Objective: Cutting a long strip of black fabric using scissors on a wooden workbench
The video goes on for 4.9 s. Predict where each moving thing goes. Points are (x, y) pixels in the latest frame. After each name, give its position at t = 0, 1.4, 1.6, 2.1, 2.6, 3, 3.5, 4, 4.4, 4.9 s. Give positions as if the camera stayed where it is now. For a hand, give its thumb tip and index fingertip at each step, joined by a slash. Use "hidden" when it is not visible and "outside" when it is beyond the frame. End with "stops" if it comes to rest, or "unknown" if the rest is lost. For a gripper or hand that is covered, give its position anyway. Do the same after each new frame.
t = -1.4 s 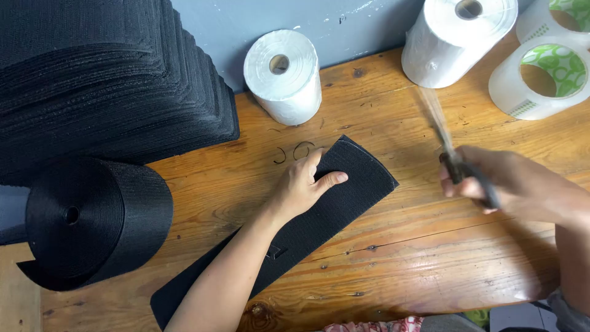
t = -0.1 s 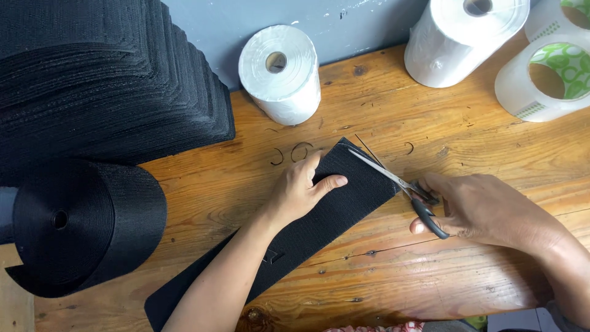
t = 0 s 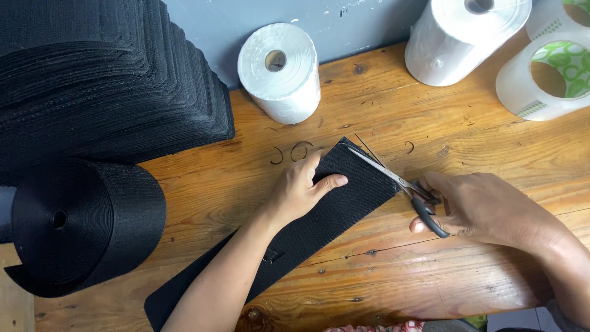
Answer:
left hand: (343, 178)/(336, 151) (343, 177)/(335, 151) (343, 178)/(333, 151) (344, 180)/(334, 156) (344, 179)/(333, 159) (344, 179)/(335, 157) (346, 182)/(323, 174) (346, 182)/(327, 170) stops
right hand: (412, 232)/(434, 206) (410, 229)/(436, 205) (412, 218)/(435, 204) (407, 217)/(432, 201) (403, 218)/(433, 202) (401, 219)/(431, 200) (401, 220)/(429, 198) (400, 215)/(430, 198) stops

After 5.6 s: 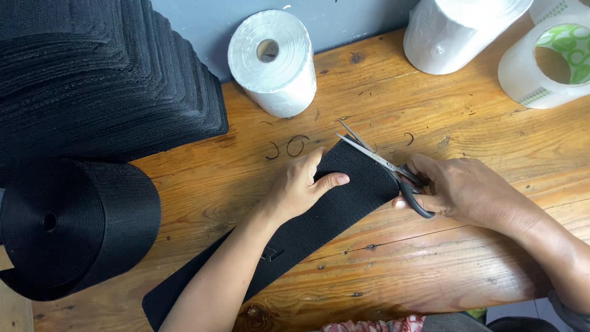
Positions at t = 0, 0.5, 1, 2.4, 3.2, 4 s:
black-handled scissors: (391, 167) (390, 167) (389, 168) (386, 165) (387, 166) (418, 148)
left hand: (344, 176)/(330, 159) (346, 177)/(327, 165) (347, 178)/(324, 169) (348, 178)/(324, 171) (349, 179)/(329, 166) (348, 179)/(333, 165)
right hand: (398, 203)/(427, 186) (396, 204)/(425, 185) (396, 208)/(423, 188) (390, 203)/(418, 182) (386, 195)/(414, 185) (449, 174)/(403, 187)

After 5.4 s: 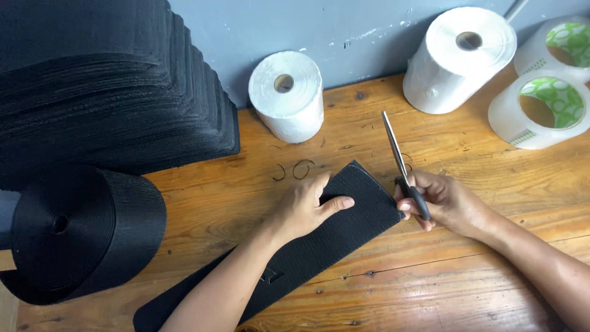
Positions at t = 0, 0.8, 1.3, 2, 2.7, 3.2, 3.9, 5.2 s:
black-handled scissors: (405, 175) (398, 179) (396, 179) (409, 199) (401, 204) (402, 205) (399, 203) (396, 204)
long black fabric strip: (283, 255) (281, 254) (281, 252) (270, 243) stops
left hand: (350, 200)/(326, 196) (351, 200)/(322, 198) (352, 196)/(332, 193) (329, 179)/(304, 180) (326, 177)/(313, 170) stops
right hand: (399, 208)/(402, 203) (397, 206)/(408, 205) (392, 201)/(398, 198) (413, 228)/(408, 227) (409, 238)/(416, 237) (413, 239)/(417, 238) (409, 235)/(418, 235) (404, 243)/(422, 232)

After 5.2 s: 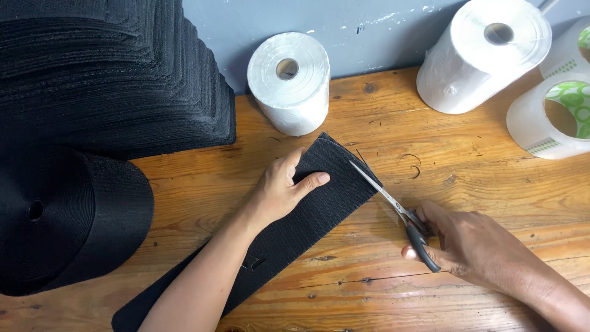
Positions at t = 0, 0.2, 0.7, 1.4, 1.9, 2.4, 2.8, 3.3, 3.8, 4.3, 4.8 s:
left hand: (325, 175)/(312, 168) (326, 176)/(309, 171) (325, 176)/(316, 160) (326, 177)/(314, 164) (326, 177)/(302, 177) (327, 176)/(301, 177) (327, 177)/(312, 169) (327, 177)/(304, 177) (326, 177)/(319, 161) (325, 176)/(313, 165) (325, 176)/(312, 167)

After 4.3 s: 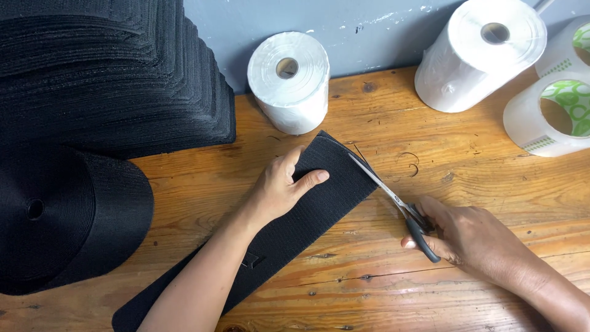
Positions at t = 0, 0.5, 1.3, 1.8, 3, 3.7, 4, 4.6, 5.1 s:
left hand: (325, 174)/(312, 164) (325, 174)/(312, 166) (326, 175)/(310, 166) (327, 177)/(305, 161) (329, 178)/(308, 172) (329, 179)/(307, 172) (331, 181)/(322, 155) (331, 182)/(325, 151) (332, 183)/(322, 159)

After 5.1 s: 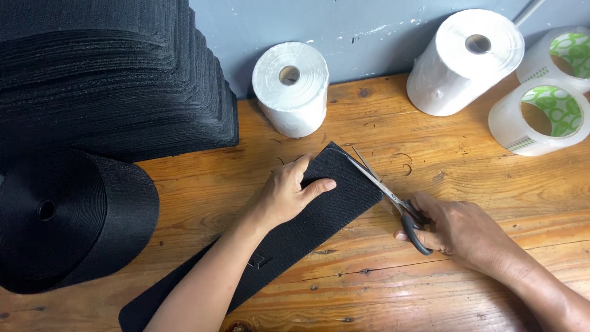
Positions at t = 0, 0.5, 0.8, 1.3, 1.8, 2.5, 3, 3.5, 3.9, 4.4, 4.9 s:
left hand: (332, 182)/(323, 160) (334, 184)/(316, 176) (333, 183)/(327, 157) (336, 189)/(323, 177) (336, 190)/(310, 185) (338, 192)/(327, 176) (339, 192)/(327, 179) (343, 195)/(340, 167) (343, 196)/(332, 177) (344, 198)/(338, 171) (345, 197)/(341, 166)

